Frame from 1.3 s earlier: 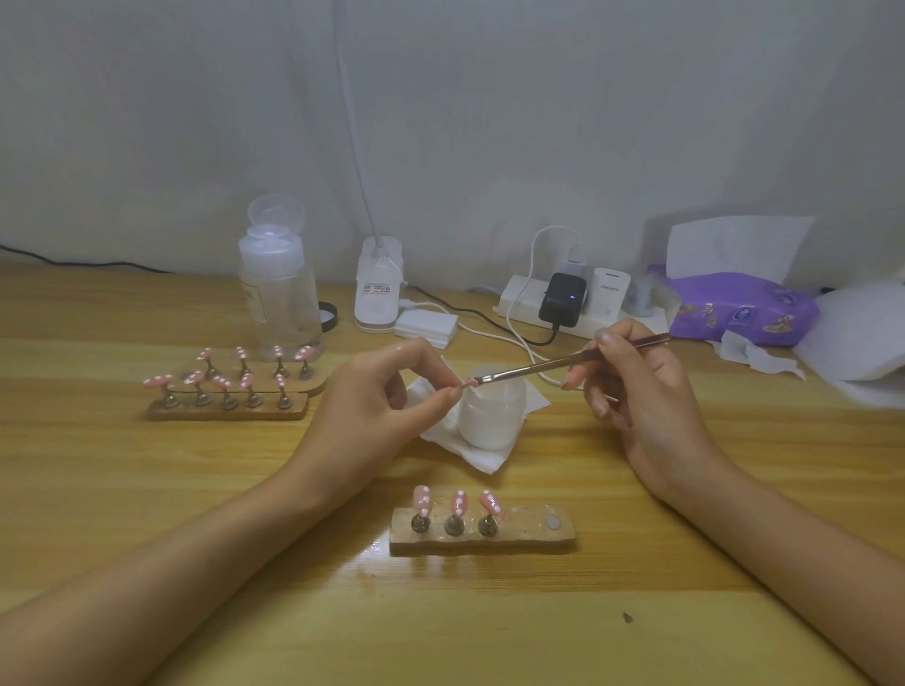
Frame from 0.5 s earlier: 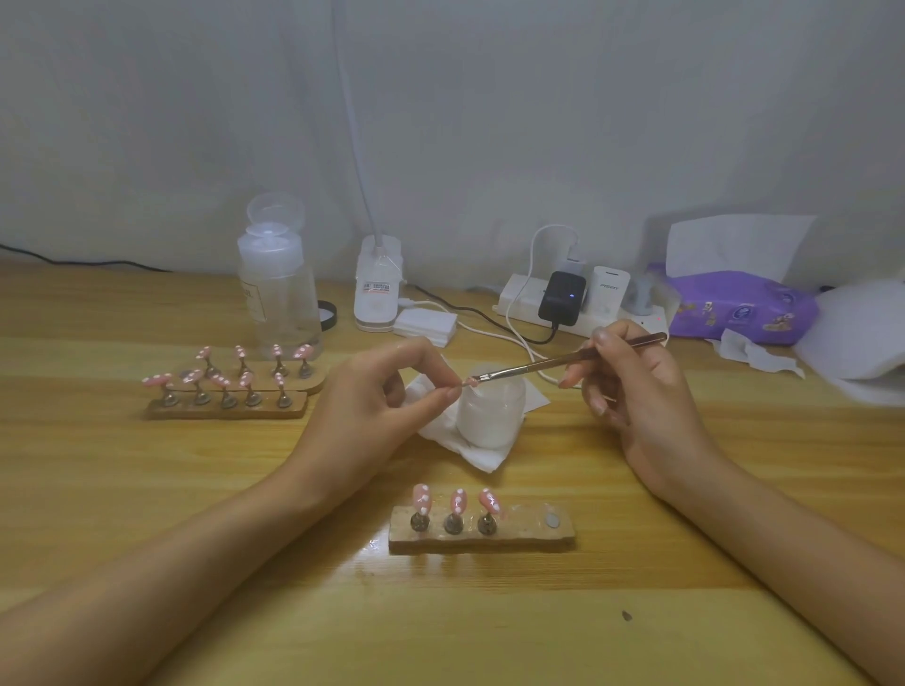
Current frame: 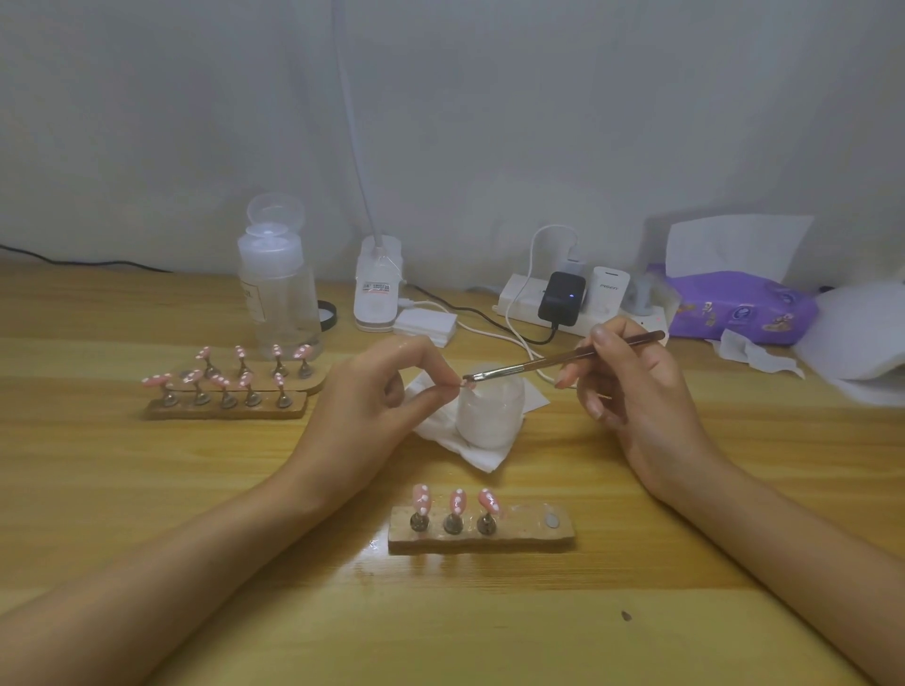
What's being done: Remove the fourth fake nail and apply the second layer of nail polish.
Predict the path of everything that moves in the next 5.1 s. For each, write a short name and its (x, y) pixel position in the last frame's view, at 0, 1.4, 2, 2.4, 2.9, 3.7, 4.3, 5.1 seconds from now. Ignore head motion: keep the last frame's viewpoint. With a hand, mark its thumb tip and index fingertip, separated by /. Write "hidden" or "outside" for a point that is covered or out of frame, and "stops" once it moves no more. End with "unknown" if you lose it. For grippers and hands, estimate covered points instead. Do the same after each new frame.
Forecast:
thin brown nail brush: (566, 356) (568, 356) (570, 356) (568, 357) (589, 358) (650, 346) (563, 362) (573, 354)
right hand: (594, 324)/(592, 351) (602, 322)/(598, 351) (601, 322)/(600, 350) (601, 323)/(601, 352) (620, 323)/(617, 349) (671, 334)/(671, 320) (596, 326)/(588, 352) (611, 317)/(605, 348)

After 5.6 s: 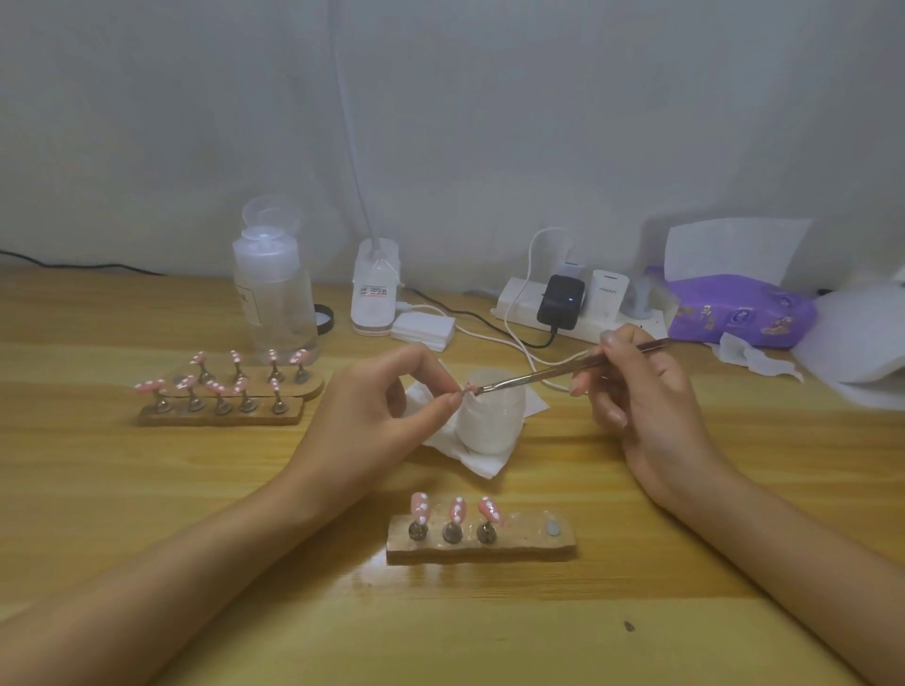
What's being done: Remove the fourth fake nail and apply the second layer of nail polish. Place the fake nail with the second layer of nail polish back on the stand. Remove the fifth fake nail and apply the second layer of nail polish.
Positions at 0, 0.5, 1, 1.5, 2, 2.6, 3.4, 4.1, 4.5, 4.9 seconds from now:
pink dotted fake nail on metal peg: (471, 389) (470, 389) (592, 500) (564, 512) stops
pink dotted fake nail on metal peg: (488, 518) (488, 518) (486, 516) (485, 515) (483, 513) (481, 449) (477, 341) (438, 355) (453, 385) (463, 382)
left hand: (460, 395)/(452, 405) (459, 392)/(457, 397) (599, 512)/(590, 501) (586, 521)/(576, 503) (508, 529)/(487, 500) (457, 554)/(481, 533) (516, 375)/(517, 368) (446, 377)/(441, 369) (462, 394)/(453, 387) (460, 394)/(460, 390)
right hand: (604, 329)/(598, 356) (606, 329)/(601, 358) (619, 327)/(612, 353) (621, 325)/(614, 351) (625, 324)/(620, 352) (625, 322)/(621, 353) (567, 314)/(566, 352) (614, 327)/(600, 352) (609, 329)/(610, 348) (603, 328)/(613, 346)

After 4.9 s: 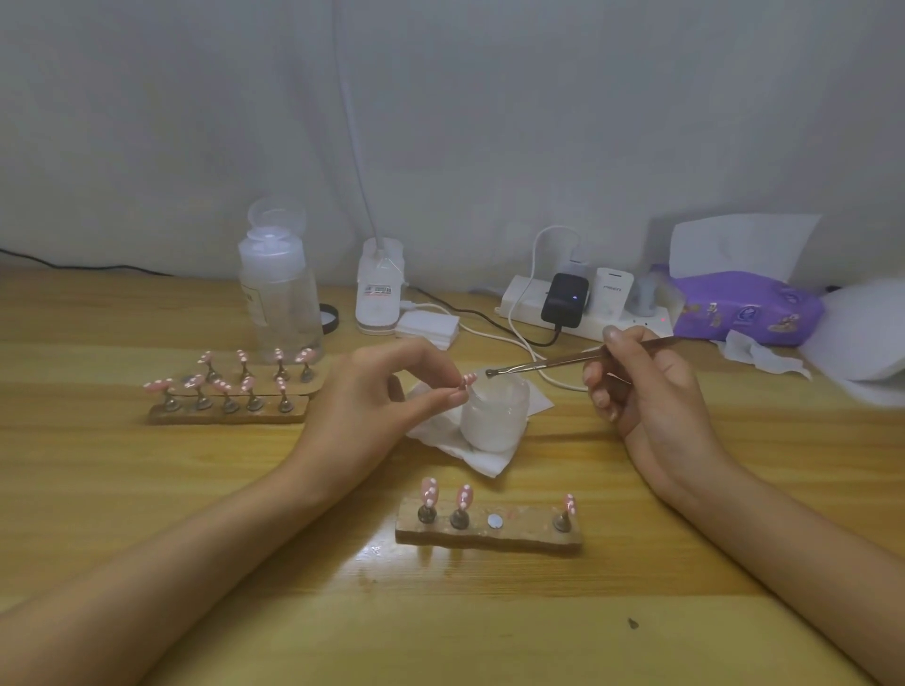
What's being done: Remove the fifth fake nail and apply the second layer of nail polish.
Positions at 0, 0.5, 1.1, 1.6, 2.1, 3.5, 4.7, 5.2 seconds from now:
right hand: (607, 327)/(617, 344) (597, 329)/(602, 353) (604, 325)/(604, 354) (607, 322)/(615, 352) (605, 328)/(611, 352) (600, 330)/(613, 359) (598, 334)/(612, 360) (597, 325)/(602, 356)

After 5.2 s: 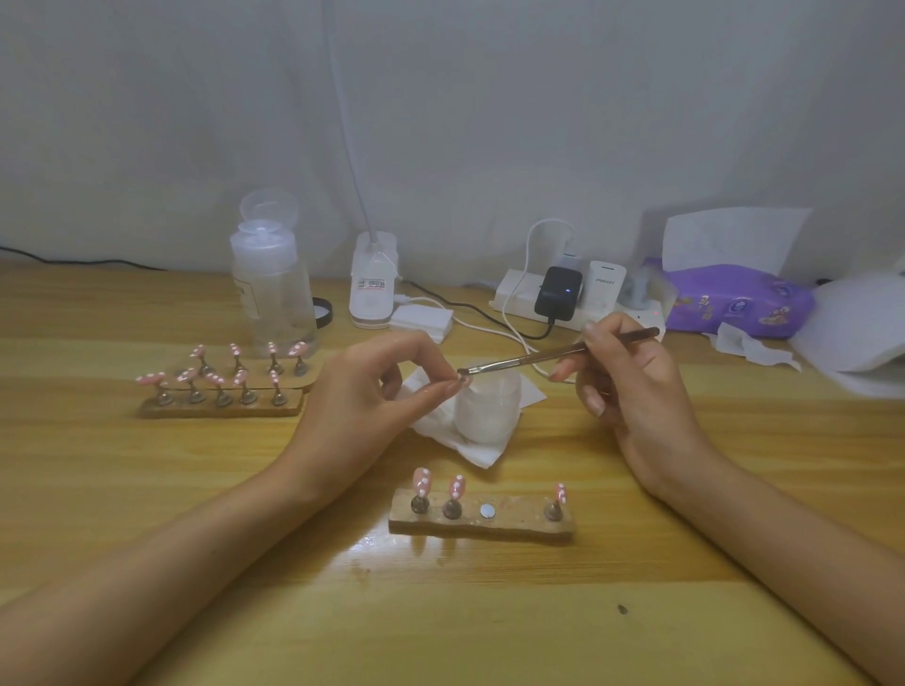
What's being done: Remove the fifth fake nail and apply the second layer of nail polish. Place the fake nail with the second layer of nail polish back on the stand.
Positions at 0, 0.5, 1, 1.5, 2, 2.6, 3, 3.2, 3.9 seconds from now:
thin brown nail brush: (560, 352) (566, 349) (573, 347) (568, 355) (622, 344) (637, 352) (663, 279) (656, 263) (591, 443)
pink dotted fake nail on metal peg: (464, 379) (466, 377) (466, 374) (466, 375) (466, 376) (466, 377) (445, 261) (523, 399) (495, 497)
left hand: (460, 384)/(449, 390) (462, 383)/(448, 391) (467, 386)/(456, 390) (467, 383)/(455, 386) (467, 388)/(455, 392) (464, 388)/(455, 390) (462, 282)/(450, 272) (537, 424)/(530, 403) (513, 535)/(512, 478)
right hand: (589, 317)/(594, 347) (596, 313)/(606, 345) (599, 315)/(610, 344) (589, 323)/(600, 350) (641, 304)/(656, 330) (652, 329)/(656, 309) (697, 262)/(699, 267) (670, 257)/(665, 255) (637, 497)/(590, 469)

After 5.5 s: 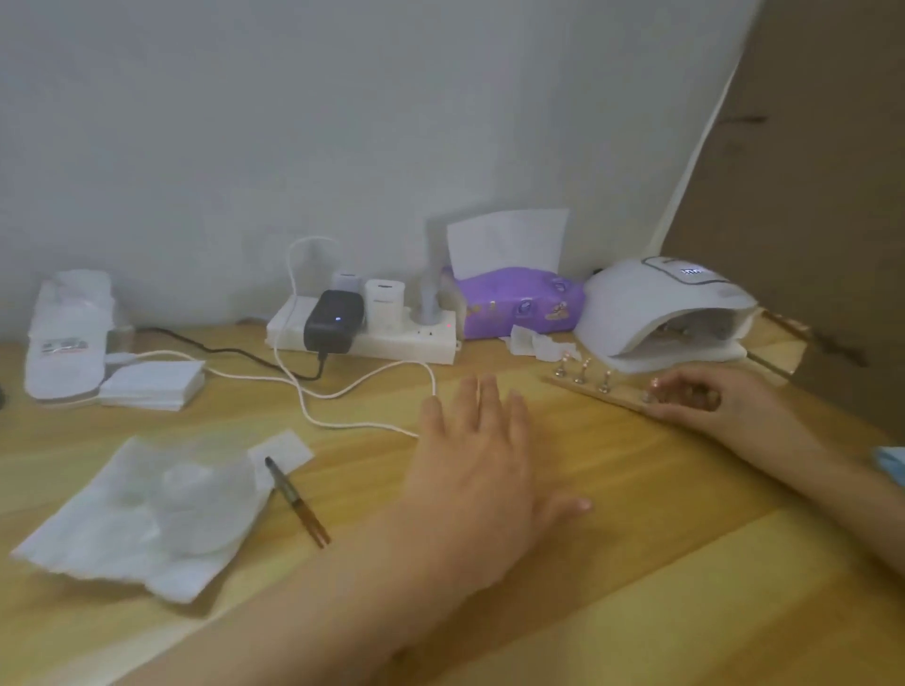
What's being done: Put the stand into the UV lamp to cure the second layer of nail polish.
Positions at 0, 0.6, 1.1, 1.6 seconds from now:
left hand: (583, 487)/(515, 385) (592, 476)/(526, 392) (580, 466)/(520, 392) (576, 460)/(520, 385)
right hand: (643, 413)/(645, 397) (691, 343)/(671, 339) unknown

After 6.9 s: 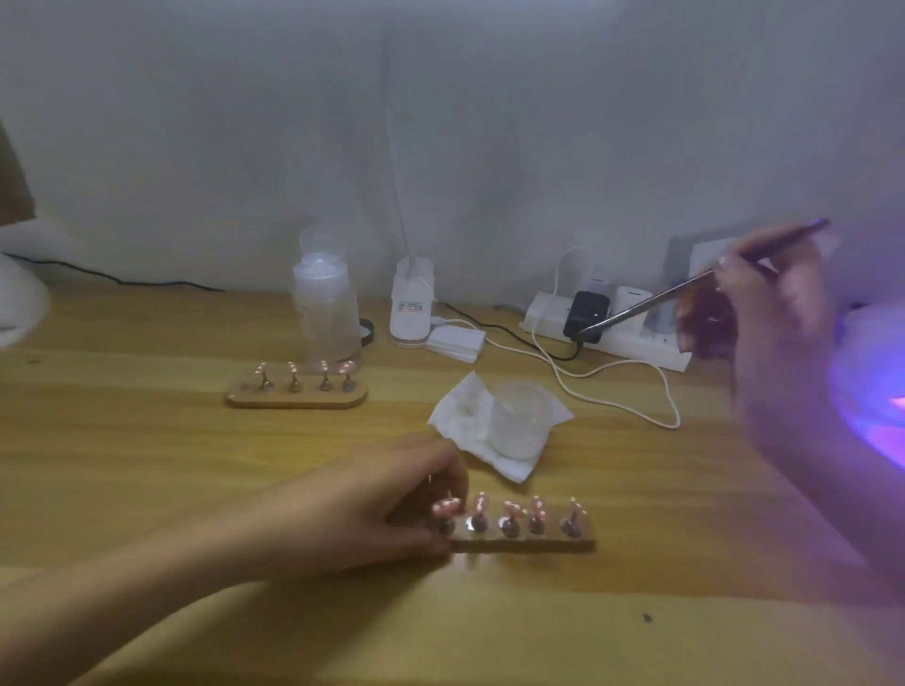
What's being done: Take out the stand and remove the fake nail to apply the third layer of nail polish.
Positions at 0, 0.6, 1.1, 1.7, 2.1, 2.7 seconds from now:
thin brown nail brush: (700, 279) (587, 353) (601, 346) (601, 363) (590, 369) (602, 370)
pink dotted fake nail on metal peg: (447, 511) (459, 510) (464, 423) (484, 392) (490, 396) (499, 394)
left hand: (452, 541)/(462, 505) (473, 520)/(459, 524) (482, 421)/(474, 429) (490, 398)/(480, 398) stops
right hand: (722, 258)/(731, 261) (589, 343)/(592, 345) (610, 333)/(613, 333) (610, 337)/(610, 349) (601, 350)/(595, 368) (635, 350)/(635, 360)

